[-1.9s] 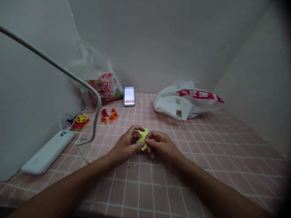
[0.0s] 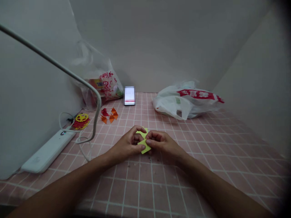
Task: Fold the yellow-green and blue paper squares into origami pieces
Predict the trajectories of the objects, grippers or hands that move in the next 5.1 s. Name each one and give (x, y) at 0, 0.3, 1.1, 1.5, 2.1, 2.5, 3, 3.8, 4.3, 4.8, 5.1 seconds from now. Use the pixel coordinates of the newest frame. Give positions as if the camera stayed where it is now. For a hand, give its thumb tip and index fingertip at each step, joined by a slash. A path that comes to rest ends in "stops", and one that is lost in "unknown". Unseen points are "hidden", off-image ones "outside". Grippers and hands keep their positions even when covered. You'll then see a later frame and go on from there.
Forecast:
left hand: (147, 147)/(146, 134) (148, 148)/(147, 135) (147, 149)/(146, 136) (148, 149)/(146, 136) (148, 145)/(144, 149) (146, 140)/(142, 145) (146, 139)/(142, 144) stops

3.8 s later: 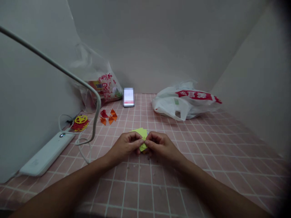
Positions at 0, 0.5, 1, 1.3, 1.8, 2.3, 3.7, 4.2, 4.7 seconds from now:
left hand: (146, 142)/(142, 143) (145, 141)/(142, 144) (145, 142)/(142, 144) (145, 140)/(142, 143) (145, 142)/(142, 143) (145, 143)/(142, 144) (146, 145)/(142, 146) (147, 146)/(142, 149) (148, 147)/(142, 150)

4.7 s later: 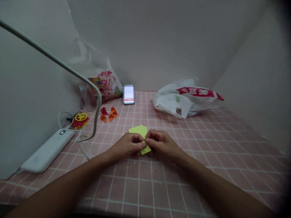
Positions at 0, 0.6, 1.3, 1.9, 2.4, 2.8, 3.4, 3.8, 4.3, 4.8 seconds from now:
folded yellow-green paper: (145, 145) (146, 140) (145, 135) (144, 133) (144, 134) (144, 135) (143, 137) (143, 139) stops
left hand: (148, 144)/(143, 147) (149, 144)/(144, 147) (147, 139)/(145, 138) (145, 136)/(141, 129) (144, 134)/(140, 134) (144, 135)/(139, 136) (143, 135)/(143, 133) (142, 137)/(143, 136) (143, 139)/(141, 138) (145, 138)/(143, 137)
right hand: (143, 139)/(147, 143) (147, 134)/(151, 139) (149, 130)/(152, 136) (148, 131)/(151, 137) (148, 131)/(150, 138) (146, 134)/(149, 138) (145, 135)/(148, 140) stops

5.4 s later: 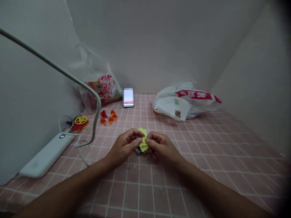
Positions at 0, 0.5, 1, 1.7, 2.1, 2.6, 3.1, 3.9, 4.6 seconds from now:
folded yellow-green paper: (143, 144) (144, 142) (143, 142) (143, 142) (142, 142) (142, 143) (145, 136) (144, 139) (143, 140)
left hand: (144, 139)/(144, 138) (146, 141)/(144, 139) (145, 140)/(143, 141) (146, 140)/(142, 142) (145, 139)/(141, 143) (144, 139)/(142, 145) (146, 143)/(142, 135) (145, 141)/(141, 142) (144, 142)/(140, 143)

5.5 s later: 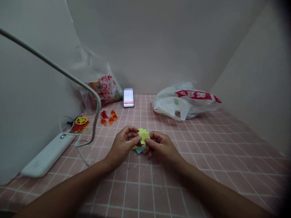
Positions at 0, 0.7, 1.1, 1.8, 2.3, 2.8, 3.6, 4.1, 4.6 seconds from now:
left hand: (143, 137)/(138, 132) (145, 137)/(140, 144) (144, 137)/(138, 142) (141, 135)/(139, 141) (145, 139)/(142, 144) stops

